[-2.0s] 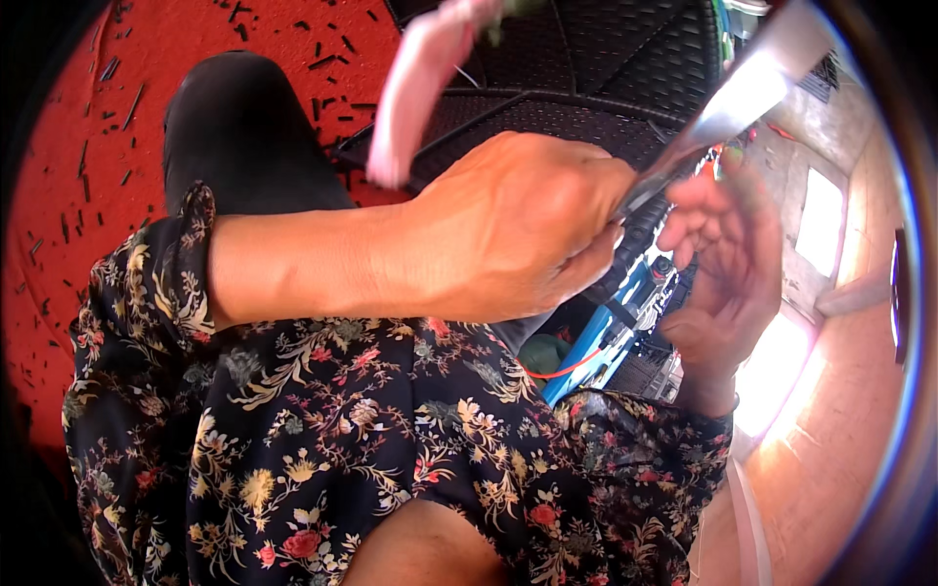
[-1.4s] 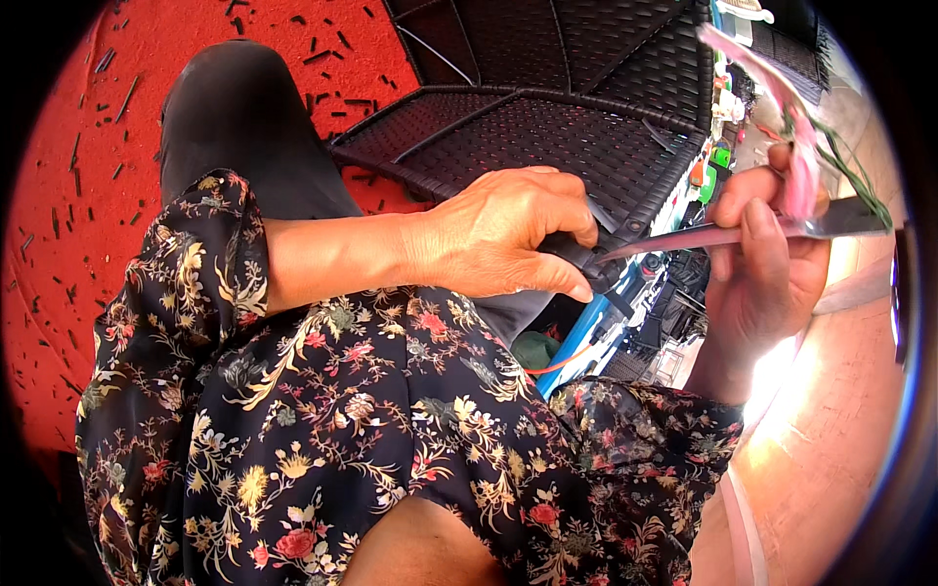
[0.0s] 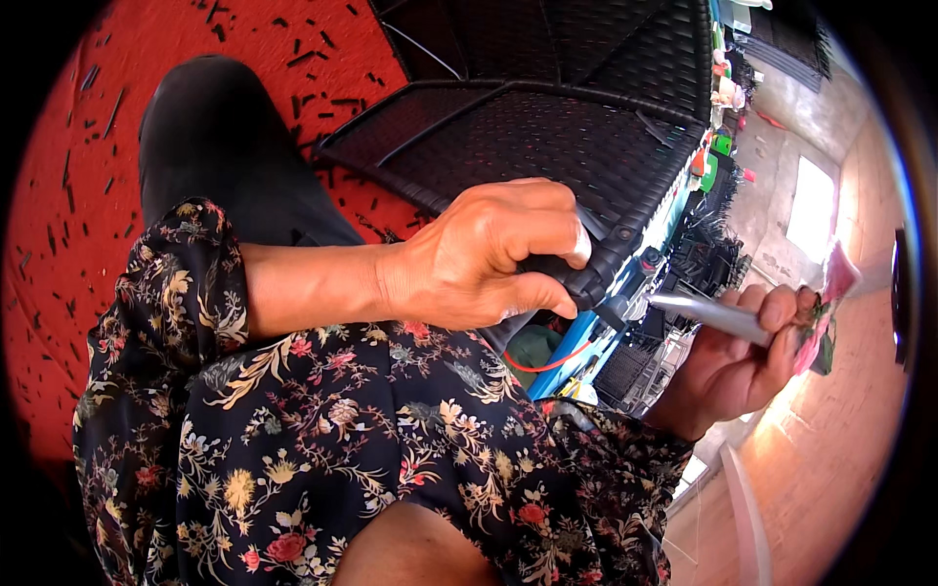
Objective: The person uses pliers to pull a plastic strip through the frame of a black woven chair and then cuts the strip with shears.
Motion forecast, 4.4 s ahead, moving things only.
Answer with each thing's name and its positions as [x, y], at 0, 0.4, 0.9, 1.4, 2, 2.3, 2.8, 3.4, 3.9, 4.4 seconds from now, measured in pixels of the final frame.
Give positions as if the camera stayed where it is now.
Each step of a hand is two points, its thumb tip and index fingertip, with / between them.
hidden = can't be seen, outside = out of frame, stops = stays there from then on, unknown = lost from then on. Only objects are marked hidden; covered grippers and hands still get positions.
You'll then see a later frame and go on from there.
black woven chair: [542, 95] [531, 88] [524, 96] [525, 94] [556, 74] [560, 74] outside [466, 46] [505, 4] [411, 7]
metal weaving tool with pink ribbon: [744, 324] [621, 379] [611, 391] [602, 378] [629, 264] [621, 246] [594, 131] [479, 233] [444, 220] hidden
black plastic strip: [594, 286] [585, 289] [574, 293] [576, 291] [564, 236] [559, 212] [509, 125] [462, 143] [424, 160] hidden
left hand: [567, 313]/[577, 261] [562, 311]/[567, 263] [564, 330]/[573, 275] [555, 318]/[567, 268] [521, 246]/[576, 196] [522, 207]/[559, 176] [507, 135]/[540, 107] [456, 34]/[404, 48] [410, 135]/[427, 71] [370, 355]/[348, 324]
right hand: [793, 335]/[809, 296] [612, 335]/[620, 312] [572, 319]/[588, 295] [577, 311]/[590, 302] [623, 256]/[617, 221] [584, 228]/[583, 209] [556, 123]/[545, 106] [487, 205]/[478, 197] [438, 200]/[431, 196] [440, 211]/[432, 201]

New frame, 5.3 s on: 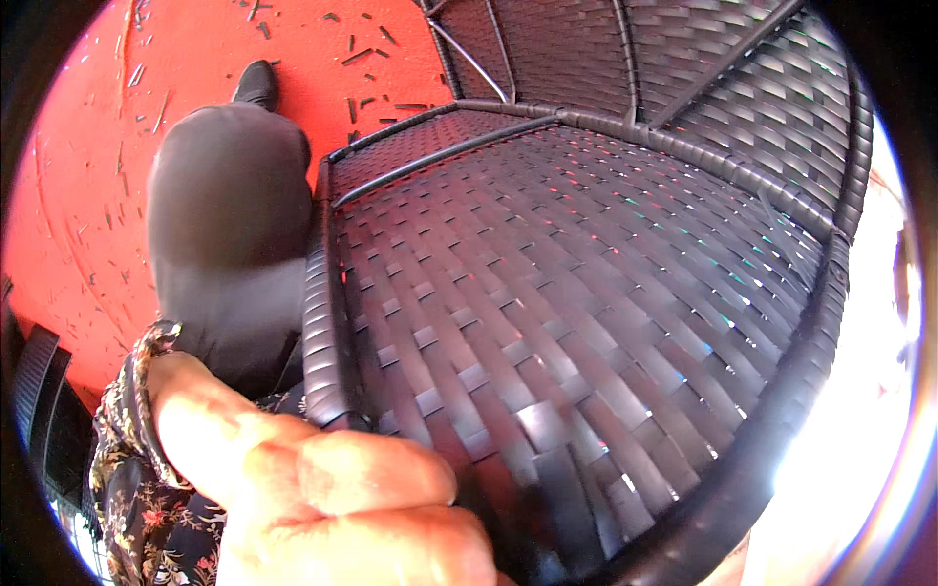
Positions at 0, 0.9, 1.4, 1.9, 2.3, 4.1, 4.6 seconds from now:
black woven chair: [601, 168] [536, 192] [558, 179] [535, 176] [536, 177] [733, 378] [755, 342]
metal weaving tool with pink ribbon: hidden hidden [819, 64] [807, 55] [798, 50] hidden hidden
black plastic strip: hidden hidden hidden hidden hidden [541, 458] [603, 452]
left hand: outside outside outside outside outside [555, 457]/[533, 455] [623, 422]/[610, 396]
right hand: [650, 281]/[643, 262] [851, 186]/[848, 141] [862, 203]/[856, 144] [870, 190]/[856, 132] [881, 178]/[859, 125] unknown

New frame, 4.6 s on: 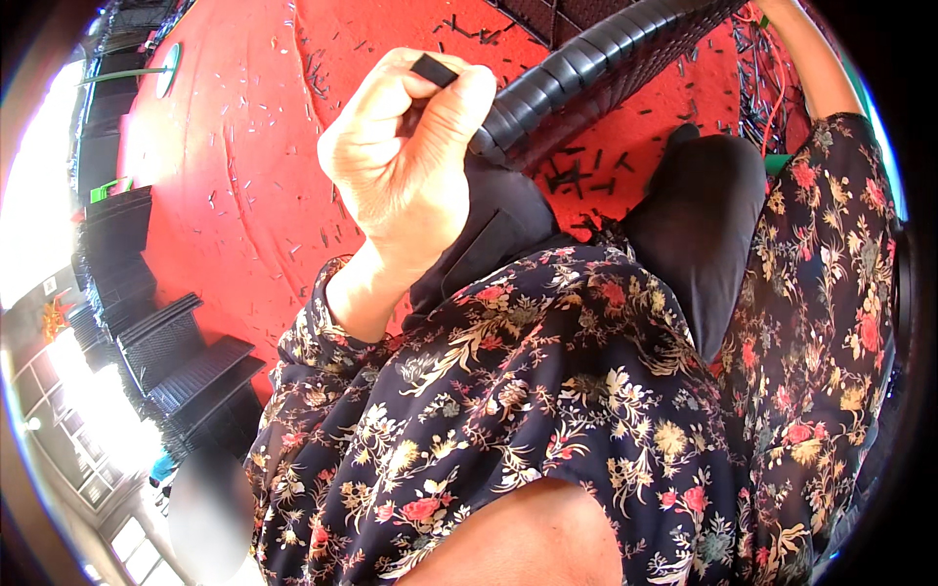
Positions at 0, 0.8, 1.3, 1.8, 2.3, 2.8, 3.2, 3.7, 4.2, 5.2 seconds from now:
black woven chair: [608, 44] outside outside outside [542, 11] [605, 41] [620, 58] [640, 44] [633, 29] outside
black plastic strip: [434, 70] [448, 39] [507, 63] [559, 93] [584, 110] [702, 195] [737, 225] [770, 222] [709, 181] [679, 144]
left hand: [470, 79]/[475, 82] [469, 41]/[488, 35] [501, 54]/[525, 48] [547, 79]/[565, 74] [552, 94]/[575, 99] [684, 156]/[706, 179] [743, 197]/[760, 219] [759, 206]/[767, 232] [692, 161]/[713, 188] [654, 132]/[652, 139]

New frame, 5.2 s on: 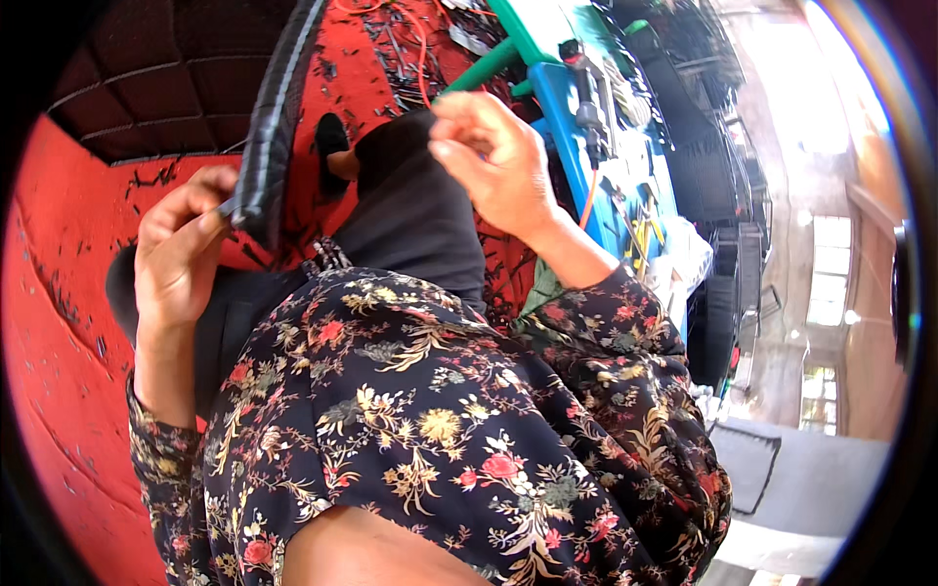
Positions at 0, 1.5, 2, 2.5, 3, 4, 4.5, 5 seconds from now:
black woven chair: [205, 88] [162, 81] [115, 122] [139, 139] stops
yellow-handled shears: [645, 234] [645, 234] outside [171, 146] [153, 157] [132, 176] stops
black plastic strip: [227, 209] [151, 240] [162, 222] [212, 197] [213, 192] [223, 190] [225, 184] [219, 180]
left hand: [205, 219]/[212, 221] [133, 252]/[142, 251] [158, 235]/[164, 231] [208, 212]/[217, 202] [215, 209]/[211, 204] [227, 207]/[195, 159] [220, 190]/[193, 167] [215, 188]/[192, 162]
right hand: [449, 150]/[450, 117] [679, 217]/[691, 214] outside [362, 61]/[280, 54] [367, 59]/[293, 49] [367, 82]/[313, 57] [357, 87]/[326, 60] [340, 94]/[320, 63]

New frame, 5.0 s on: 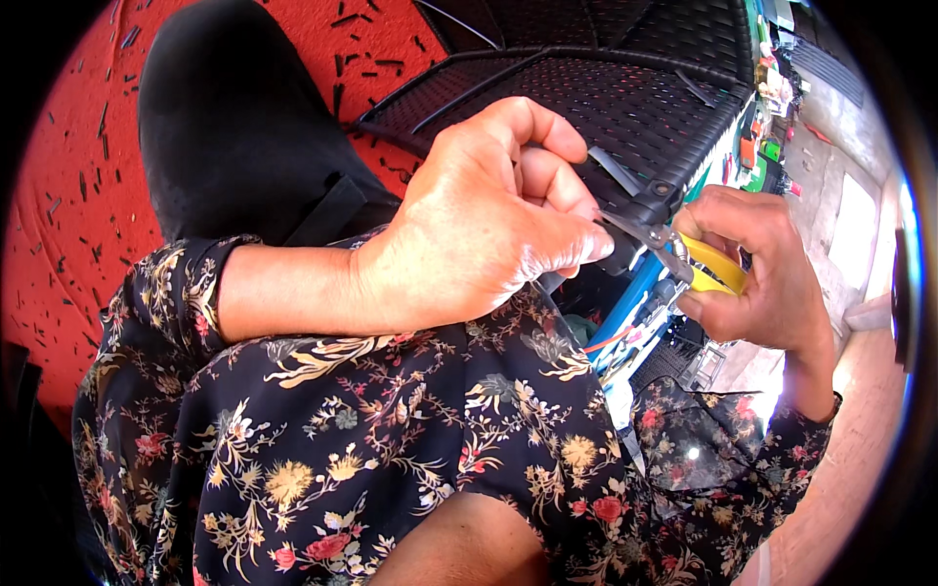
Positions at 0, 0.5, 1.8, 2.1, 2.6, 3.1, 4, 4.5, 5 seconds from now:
black woven chair: [579, 62] [651, 71] [606, 89] [603, 91] [601, 85] [602, 77] [588, 74] stops
yellow-handled shears: [676, 249] [721, 334] hidden hidden hidden hidden hidden hidden hidden
black plastic strip: [608, 234] [603, 212] [620, 259] [633, 265] [639, 261] [646, 255] [641, 251] [637, 256] [632, 261]
left hand: [605, 241]/[583, 153] [596, 208]/[613, 157] [596, 264]/[609, 232] [601, 271]/[611, 241] [610, 265]/[620, 240] [616, 258]/[615, 232] [611, 254]/[616, 232] [600, 261]/[626, 228] [598, 269]/[623, 235]
right hand: [694, 311]/[693, 244] [724, 315]/[722, 317] [670, 287]/[671, 267] [682, 285]/[672, 270] [695, 276]/[676, 261] [666, 287]/[677, 262] [668, 281]/[694, 249] [652, 279]/[673, 260] [640, 284]/[662, 267]

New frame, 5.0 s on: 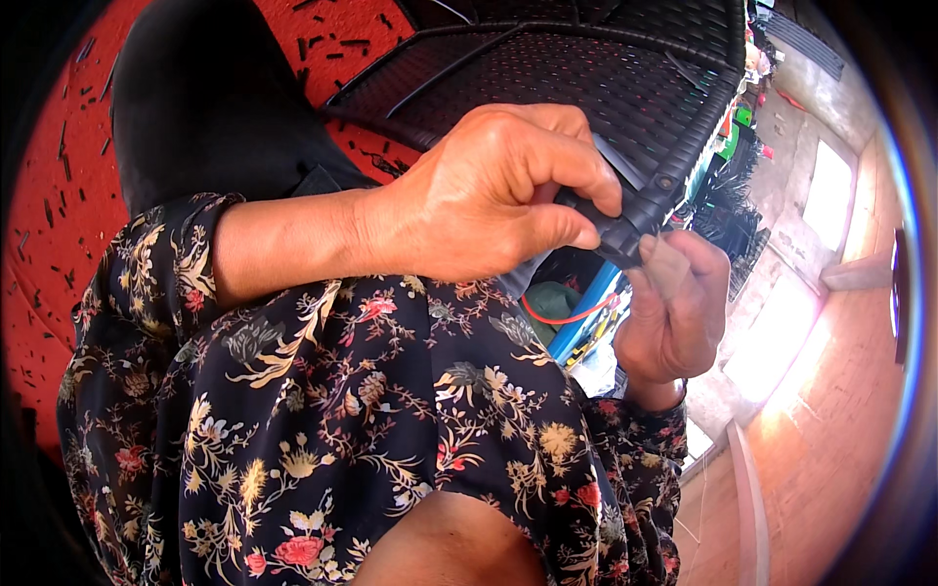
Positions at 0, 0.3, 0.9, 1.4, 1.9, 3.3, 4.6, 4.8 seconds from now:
black woven chair: [564, 47] [561, 48] [574, 35] [593, 37] [594, 55] [687, 7] outside outside
metal weaving tool with pink ribbon: hidden hidden hidden hidden hidden [745, 328] [811, 254] [799, 249]
black plastic strip: [616, 236] [611, 237] [628, 232] [637, 221] [623, 237] [641, 162] [660, 196] [657, 199]
left hand: [581, 244]/[606, 210] [581, 246]/[606, 212] [590, 233]/[622, 204] [598, 228]/[619, 192] [572, 236]/[600, 208] [611, 202]/[635, 137] [630, 235]/[648, 171] [629, 237]/[650, 173]
right hand: [623, 258]/[646, 242] [620, 259]/[639, 235] [630, 263]/[688, 235] [625, 248]/[660, 220] [620, 261]/[664, 225] [745, 325]/[746, 327] [878, 341]/[839, 317] [869, 324]/[826, 305]

